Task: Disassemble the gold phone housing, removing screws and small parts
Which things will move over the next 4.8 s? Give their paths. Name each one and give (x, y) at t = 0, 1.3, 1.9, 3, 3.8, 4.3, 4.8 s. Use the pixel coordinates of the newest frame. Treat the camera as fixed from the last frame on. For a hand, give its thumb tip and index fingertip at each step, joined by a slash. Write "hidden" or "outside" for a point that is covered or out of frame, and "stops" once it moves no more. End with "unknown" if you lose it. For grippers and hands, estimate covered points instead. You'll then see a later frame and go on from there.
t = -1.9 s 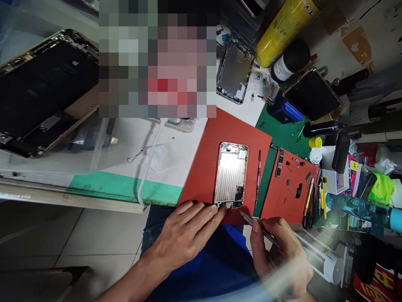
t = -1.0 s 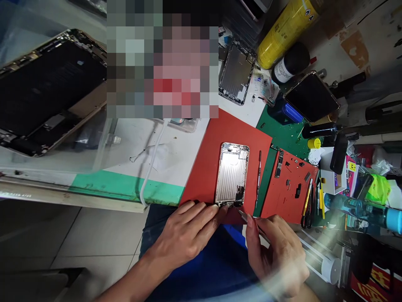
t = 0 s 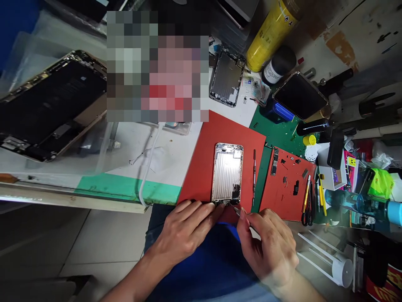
silver precision screwdriver with red cap: (249, 221) (312, 218) (320, 228) (258, 213) (262, 220) stops
left hand: (211, 213)/(221, 212) (211, 199)/(206, 199) (219, 212)/(217, 205) (222, 212)/(227, 214) (220, 211)/(226, 214) (221, 212)/(226, 214) (228, 220)/(230, 210)
right hand: (247, 212)/(245, 216) (307, 216)/(319, 218) (316, 223)/(330, 228) (259, 213)/(267, 208) (257, 221)/(270, 217) (254, 227)/(270, 220) (258, 225)/(271, 217)

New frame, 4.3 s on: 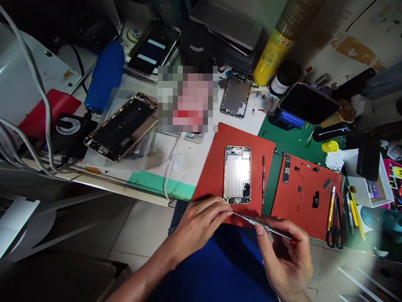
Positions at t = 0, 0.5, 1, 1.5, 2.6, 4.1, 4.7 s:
silver precision screwdriver with red cap: (266, 228) (267, 226) (273, 219) (271, 217) (251, 215) (253, 220) (256, 222)
left hand: (228, 212)/(232, 215) (233, 220)/(236, 211) (228, 208)/(233, 208) (227, 208)/(232, 210) (218, 208)/(230, 208) (221, 202)/(230, 196) (220, 204)/(233, 197)
right hand: (259, 231)/(274, 224) (262, 228)/(276, 221) (263, 220)/(276, 211) (264, 218)/(276, 210) (249, 216)/(248, 212) (248, 214)/(245, 213) (253, 213)/(247, 214)

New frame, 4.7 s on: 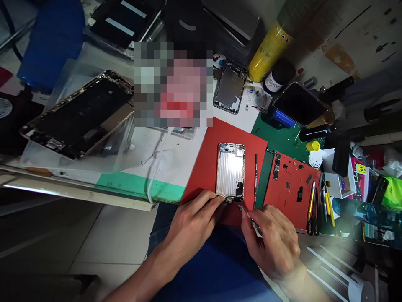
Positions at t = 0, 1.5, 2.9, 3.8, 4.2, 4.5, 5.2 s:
silver precision screwdriver with red cap: (252, 222) (309, 235) (273, 221) (262, 219) (262, 218) (262, 219) (256, 221)
left hand: (213, 205)/(227, 197) (218, 207)/(234, 202) (227, 213)/(232, 210) (225, 211)/(232, 213) (225, 212)/(231, 215) (231, 216)/(230, 211) (221, 207)/(226, 204)
right hand: (249, 214)/(244, 215) (297, 228)/(317, 229) (275, 218)/(280, 218) (260, 218)/(268, 216) (259, 219)/(267, 214) (261, 220)/(269, 215) (250, 215)/(255, 219)

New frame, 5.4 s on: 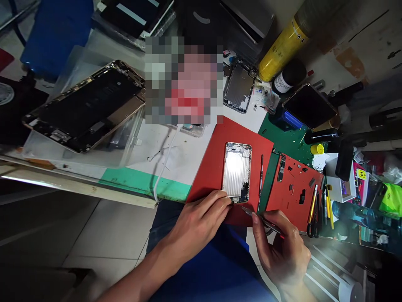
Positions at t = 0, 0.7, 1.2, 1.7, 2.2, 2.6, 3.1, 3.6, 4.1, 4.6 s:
silver precision screwdriver with red cap: (263, 221) (248, 216) (249, 219) (245, 215) (244, 215) (246, 215) (246, 215) (265, 225) (265, 224) (260, 222)
left hand: (226, 206)/(232, 203) (216, 207)/(233, 204) (219, 205)/(236, 199) (217, 205)/(236, 200) (218, 205)/(236, 200) (219, 204)/(237, 200) (219, 205)/(237, 199) (226, 203)/(236, 201) stops
right hand: (257, 215)/(262, 217) (250, 217)/(247, 215) (248, 220)/(245, 219) (249, 219)/(244, 219) (250, 218)/(244, 220) (249, 215)/(245, 223) (247, 215)/(245, 220) (265, 219)/(261, 225) (261, 220)/(260, 226) (259, 217)/(257, 230)

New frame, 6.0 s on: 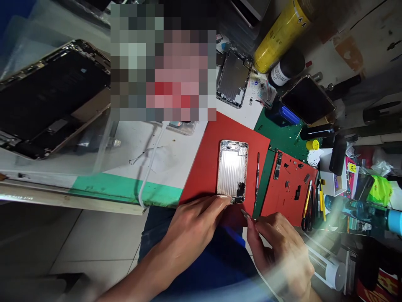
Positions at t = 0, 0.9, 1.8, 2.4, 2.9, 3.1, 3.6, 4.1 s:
silver precision screwdriver with red cap: (252, 221) (257, 223) (252, 222) (243, 222) (245, 218) (244, 219) (244, 218) (262, 224)
right hand: (253, 225)/(250, 229) (252, 220)/(252, 221) (250, 221)/(248, 222) (246, 232)/(237, 230) (246, 223)/(243, 227) (246, 222)/(243, 229) (246, 220)/(243, 228) (257, 218)/(260, 230)

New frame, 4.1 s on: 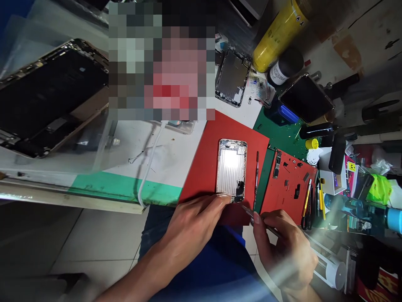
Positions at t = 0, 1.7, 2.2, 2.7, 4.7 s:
silver precision screwdriver with red cap: (261, 222) (249, 217) (250, 217) (251, 217) (330, 218)
left hand: (220, 204)/(231, 201) (211, 210)/(232, 205) stops
right hand: (256, 216)/(259, 228) (252, 233)/(245, 219) unknown

